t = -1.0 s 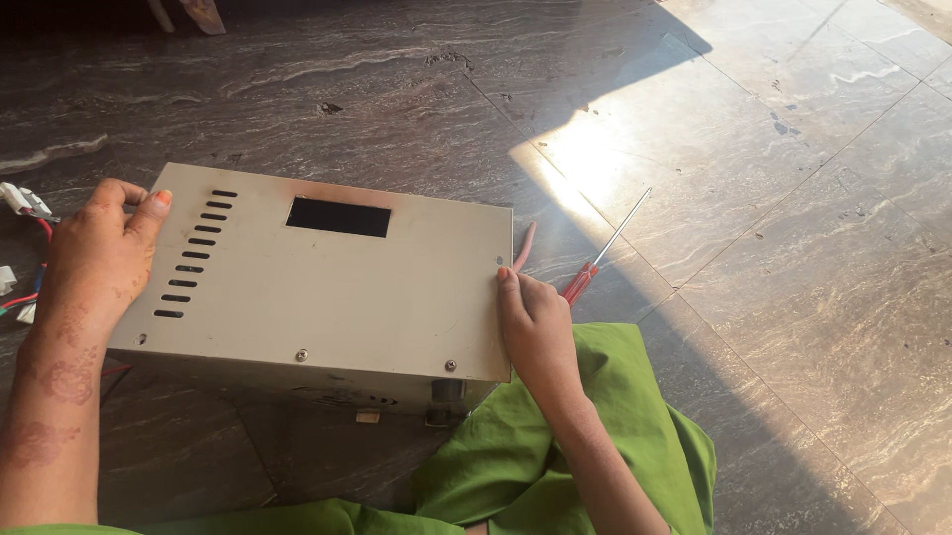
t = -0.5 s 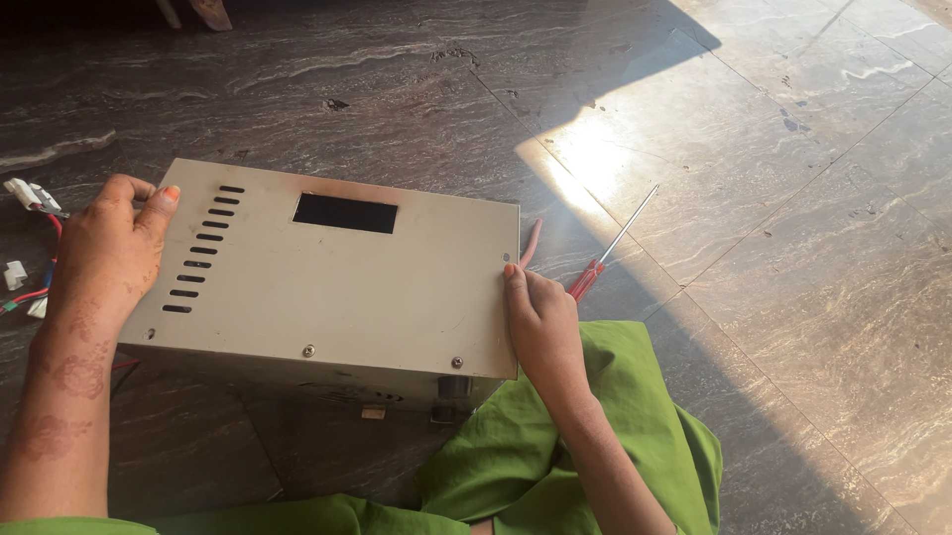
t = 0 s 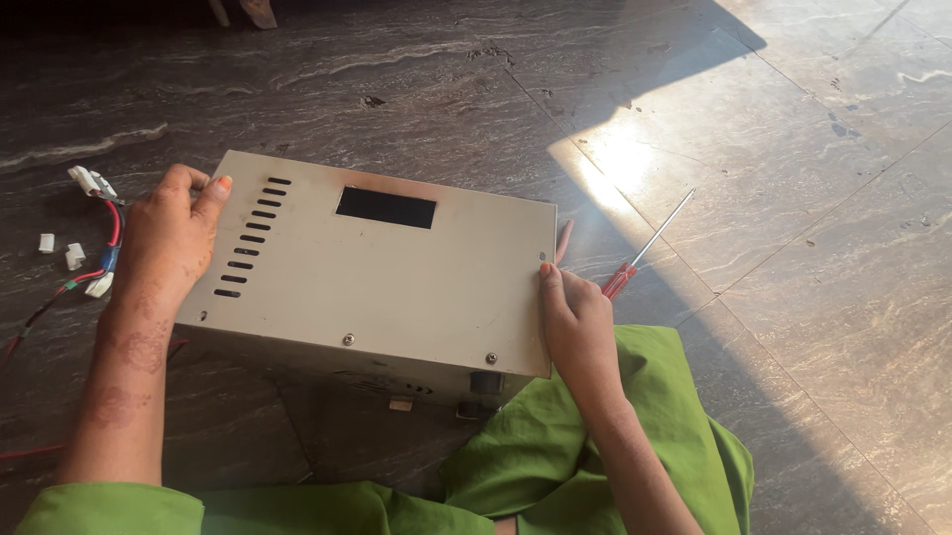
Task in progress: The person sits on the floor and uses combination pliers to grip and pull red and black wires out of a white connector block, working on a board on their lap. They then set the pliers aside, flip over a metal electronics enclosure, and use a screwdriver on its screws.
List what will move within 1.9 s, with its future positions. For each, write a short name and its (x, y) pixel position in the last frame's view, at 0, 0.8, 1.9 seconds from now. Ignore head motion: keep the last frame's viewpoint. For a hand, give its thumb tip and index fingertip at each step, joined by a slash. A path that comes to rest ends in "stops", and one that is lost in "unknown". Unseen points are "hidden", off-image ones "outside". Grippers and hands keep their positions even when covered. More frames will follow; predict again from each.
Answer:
beige metal electronics enclosure: (369, 272) (383, 283) (378, 307)
left hand: (226, 178)/(207, 195) (194, 215)/(183, 232) (145, 302)/(140, 310)
right hand: (551, 264)/(549, 301) (547, 249)/(543, 279) (528, 235)/(536, 256)

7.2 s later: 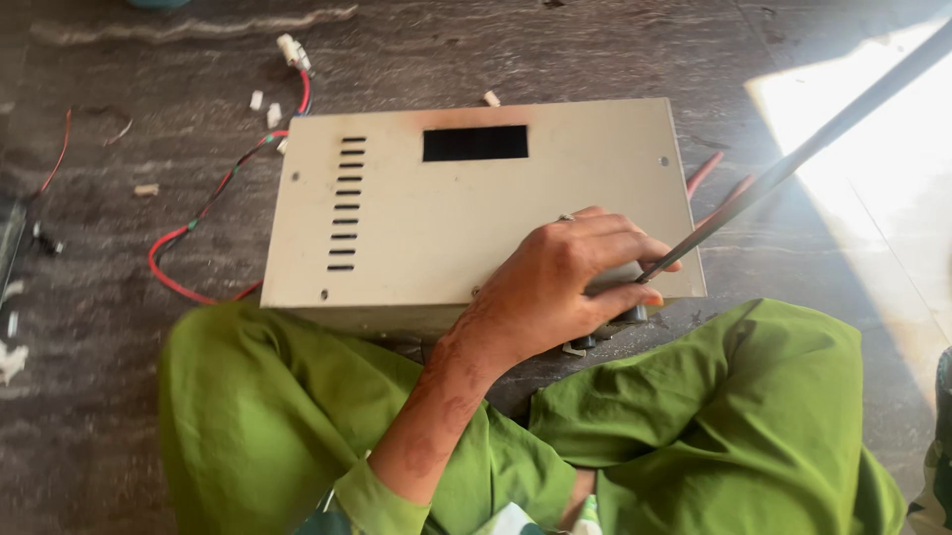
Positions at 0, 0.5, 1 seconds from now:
left hand: (654, 302)/(656, 268) (662, 352)/(683, 222) (660, 322)/(692, 193)

